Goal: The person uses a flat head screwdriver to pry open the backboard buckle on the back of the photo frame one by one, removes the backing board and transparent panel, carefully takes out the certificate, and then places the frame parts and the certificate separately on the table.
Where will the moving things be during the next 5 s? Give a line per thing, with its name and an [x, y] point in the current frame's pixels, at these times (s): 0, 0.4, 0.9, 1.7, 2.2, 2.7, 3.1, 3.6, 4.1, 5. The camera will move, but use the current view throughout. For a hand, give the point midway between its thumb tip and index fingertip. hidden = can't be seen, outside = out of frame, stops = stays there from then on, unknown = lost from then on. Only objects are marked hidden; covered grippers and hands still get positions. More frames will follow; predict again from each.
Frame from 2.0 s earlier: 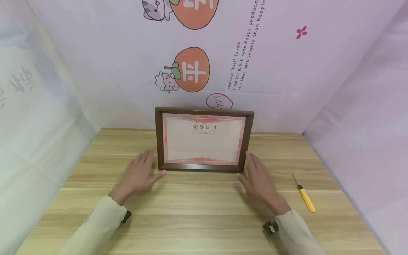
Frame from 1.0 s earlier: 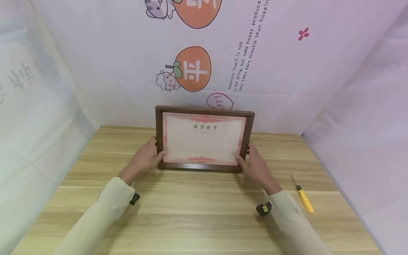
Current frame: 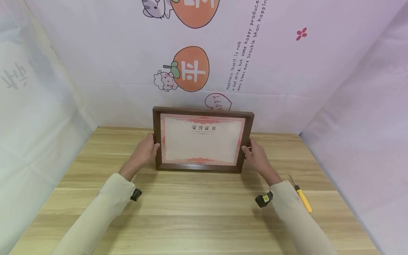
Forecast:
brown wooden photo frame: [202, 141] [202, 140] [202, 143] [202, 149] [201, 162] [200, 167] [199, 171] [200, 176] [200, 179] [199, 180]
left hand: [160, 141] [160, 141] [159, 143] [159, 154] [164, 159] [158, 160] [159, 162] [161, 169] [162, 176] [161, 175]
right hand: [248, 143] [249, 144] [249, 146] [248, 157] [249, 160] [249, 164] [250, 167] [245, 169] stops

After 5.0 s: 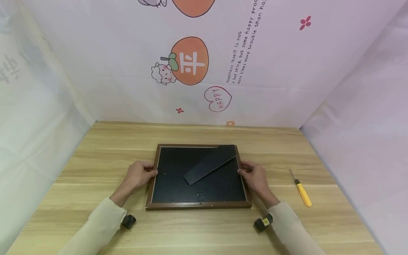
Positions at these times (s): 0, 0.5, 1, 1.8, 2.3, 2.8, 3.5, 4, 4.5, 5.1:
yellow-handled flat head screwdriver: [301, 188] [301, 188] [300, 188] [299, 187] [281, 169] [244, 163] [209, 169] [196, 166] [186, 166] [181, 167]
right hand: [244, 166] [264, 170] [299, 173] [305, 188] [285, 172] [250, 166] [215, 171] [202, 168] [193, 166] [187, 167]

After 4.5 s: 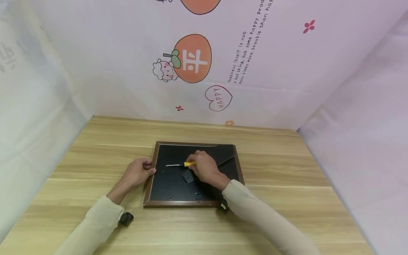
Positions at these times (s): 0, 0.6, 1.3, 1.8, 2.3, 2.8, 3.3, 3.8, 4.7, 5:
yellow-handled flat head screwdriver: [186, 164] [180, 165] [179, 164] [176, 164] [177, 163] [174, 160] [176, 162] [177, 161] [175, 161] [173, 160]
right hand: [192, 165] [186, 165] [185, 164] [182, 164] [183, 163] [180, 160] [185, 161] [186, 161] [183, 160] [182, 158]

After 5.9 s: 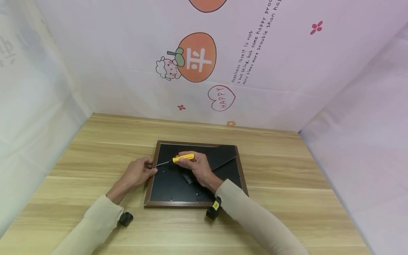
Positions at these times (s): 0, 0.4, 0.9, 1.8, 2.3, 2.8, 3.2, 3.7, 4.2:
yellow-handled flat head screwdriver: [175, 159] [170, 158] [164, 156] [173, 159] [174, 160] [164, 156] [158, 154] [155, 152] [159, 153]
right hand: [183, 157] [174, 156] [166, 154] [179, 156] [181, 159] [166, 153] [158, 153] [153, 152] [159, 151]

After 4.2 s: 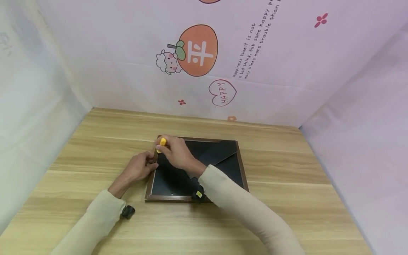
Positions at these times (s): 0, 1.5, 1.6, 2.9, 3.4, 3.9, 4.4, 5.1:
yellow-handled flat head screwdriver: [160, 148] [190, 163] [191, 164] [196, 164] stops
left hand: [160, 162] [176, 138] [174, 138] [160, 150] [157, 158] [155, 165] [155, 172] [171, 151]
right hand: [160, 146] [199, 165] [200, 166] [207, 166] stops

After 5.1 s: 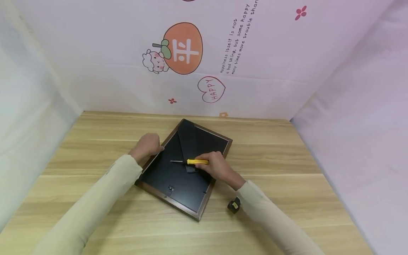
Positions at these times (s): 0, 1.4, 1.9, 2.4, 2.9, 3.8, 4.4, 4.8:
yellow-handled flat head screwdriver: [189, 161] [186, 164] [186, 165] [184, 168] [177, 174] [176, 176] [173, 177] [171, 173]
left hand: [163, 149] [157, 150] [156, 151] [159, 154] [154, 157] [158, 160] stops
right hand: [199, 163] [196, 164] [196, 165] [195, 167] [189, 172] [187, 175] [184, 175] [181, 170]

